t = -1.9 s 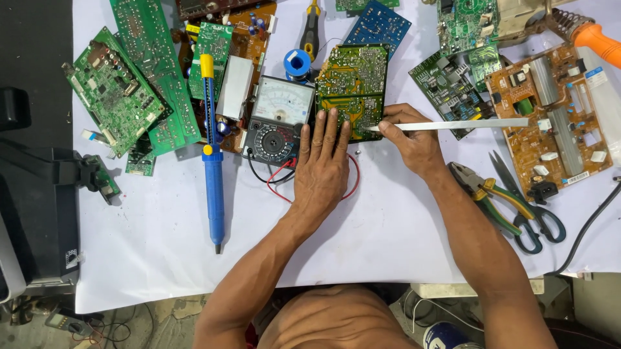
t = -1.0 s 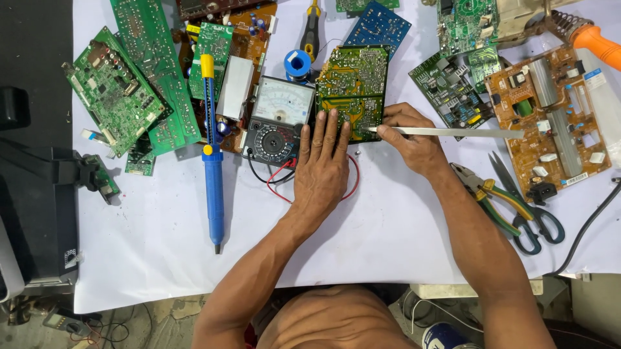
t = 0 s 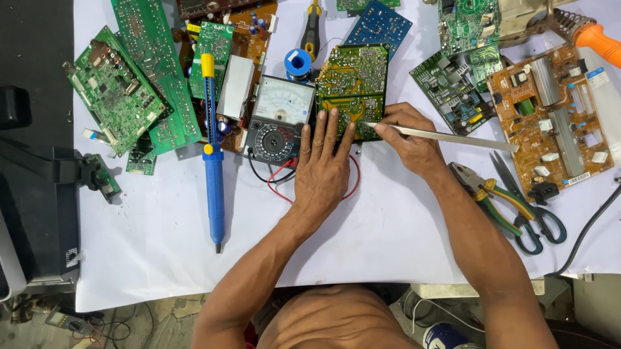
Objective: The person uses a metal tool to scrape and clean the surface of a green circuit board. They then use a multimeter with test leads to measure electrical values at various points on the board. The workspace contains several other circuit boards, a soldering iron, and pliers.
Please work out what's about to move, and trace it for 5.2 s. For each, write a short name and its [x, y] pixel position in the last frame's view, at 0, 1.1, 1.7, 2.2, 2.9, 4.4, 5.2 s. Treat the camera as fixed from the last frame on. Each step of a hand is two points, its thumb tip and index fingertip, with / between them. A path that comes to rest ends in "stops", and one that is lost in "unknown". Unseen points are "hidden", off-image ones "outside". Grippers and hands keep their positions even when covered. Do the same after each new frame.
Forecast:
long flat metal scraper: [441, 137] [468, 131] [458, 92] [455, 97] [455, 102] [445, 119] [439, 128]
left hand: [345, 156]/[352, 123] [376, 159]/[369, 128] [365, 156]/[367, 127] [363, 157]/[367, 130] [364, 158]/[367, 131] [350, 106]/[313, 63] [342, 104]/[312, 61]
right hand: [378, 125]/[379, 128] [401, 105]/[395, 113] [394, 80]/[386, 94] [390, 85]/[386, 100] [396, 84]/[387, 100] [379, 113]/[380, 125] [374, 113]/[379, 118]

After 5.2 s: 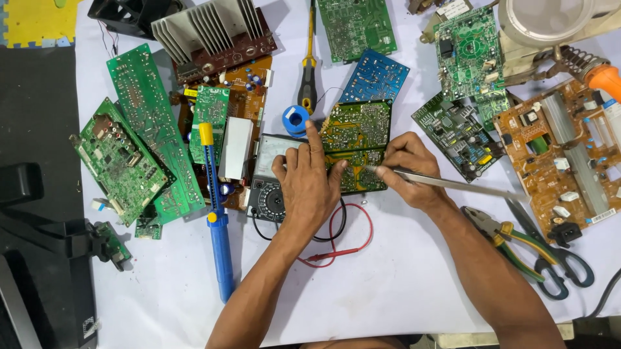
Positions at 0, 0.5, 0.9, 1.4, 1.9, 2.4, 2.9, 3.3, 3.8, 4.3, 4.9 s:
long flat metal scraper: [446, 183] [452, 181] [457, 176] [455, 174] [462, 162] [463, 163] [455, 168] [455, 168] [457, 165] [465, 164] [466, 163]
left hand: [344, 160]/[310, 124] [344, 159]/[309, 122] [344, 159]/[309, 122] [343, 159]/[313, 121] [344, 159]/[317, 121] [345, 160]/[323, 120] stops
right hand: [378, 168]/[384, 171] [373, 173]/[381, 178] [382, 166]/[387, 169] [394, 143]/[395, 144] [392, 147]/[391, 155] [394, 145]/[390, 154] [400, 137]/[395, 148] [403, 135]/[396, 146] [394, 141]/[391, 155] [403, 136]/[397, 149] [404, 138]/[396, 152]

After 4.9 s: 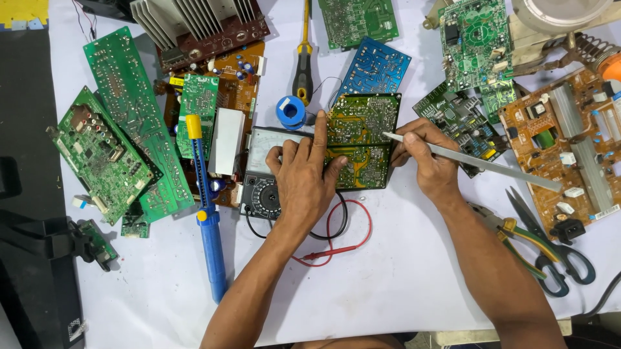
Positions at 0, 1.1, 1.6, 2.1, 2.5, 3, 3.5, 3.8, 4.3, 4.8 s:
long flat metal scraper: [472, 161] [463, 162] [467, 163] [460, 165] [457, 168] [463, 165] [452, 169] [458, 168] [462, 166] [466, 166]

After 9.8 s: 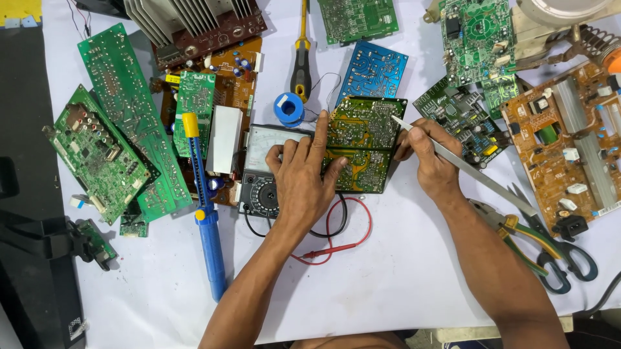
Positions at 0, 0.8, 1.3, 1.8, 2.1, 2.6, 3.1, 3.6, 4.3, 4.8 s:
long flat metal scraper: [464, 166] [480, 166] [483, 165] [480, 165] [482, 167] [481, 166] [488, 163] [485, 162] [473, 159] [467, 160]

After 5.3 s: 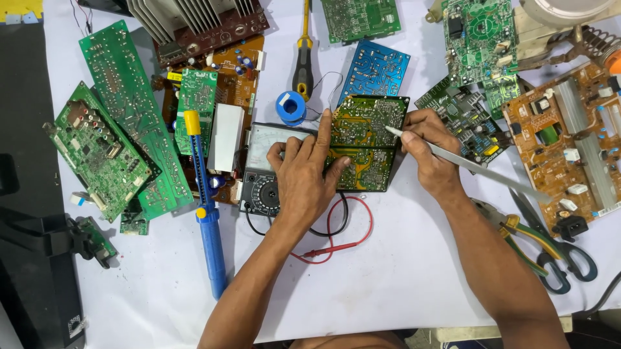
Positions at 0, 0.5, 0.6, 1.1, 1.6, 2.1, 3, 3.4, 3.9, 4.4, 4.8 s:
long flat metal scraper: [469, 165] [467, 164] [465, 164] [463, 169] [474, 159] [474, 163] [474, 158] [463, 163] [466, 159] [477, 162] [437, 196]
light green rectangular circuit board: [361, 17] [361, 17] [361, 17] [361, 17] [361, 17] [364, 5] [370, 23] stops
left hand: [347, 157]/[327, 112] [348, 158]/[328, 112] [348, 157]/[328, 112] [350, 157]/[328, 112] [345, 106]/[329, 81] [345, 28]/[353, 25] [336, 145]/[329, 114] [337, 144]/[330, 113] [340, 143]/[331, 110] [346, 138]/[333, 119] [349, 139]/[334, 122]
right hand: [404, 134]/[402, 148] [404, 132]/[401, 149] [406, 130]/[401, 147] [403, 135]/[400, 153] [406, 132]/[403, 154] [405, 137]/[400, 154] [403, 136]/[404, 156] [401, 134]/[401, 150] [404, 130]/[401, 151] [405, 133]/[410, 152] [389, 146]/[396, 141]

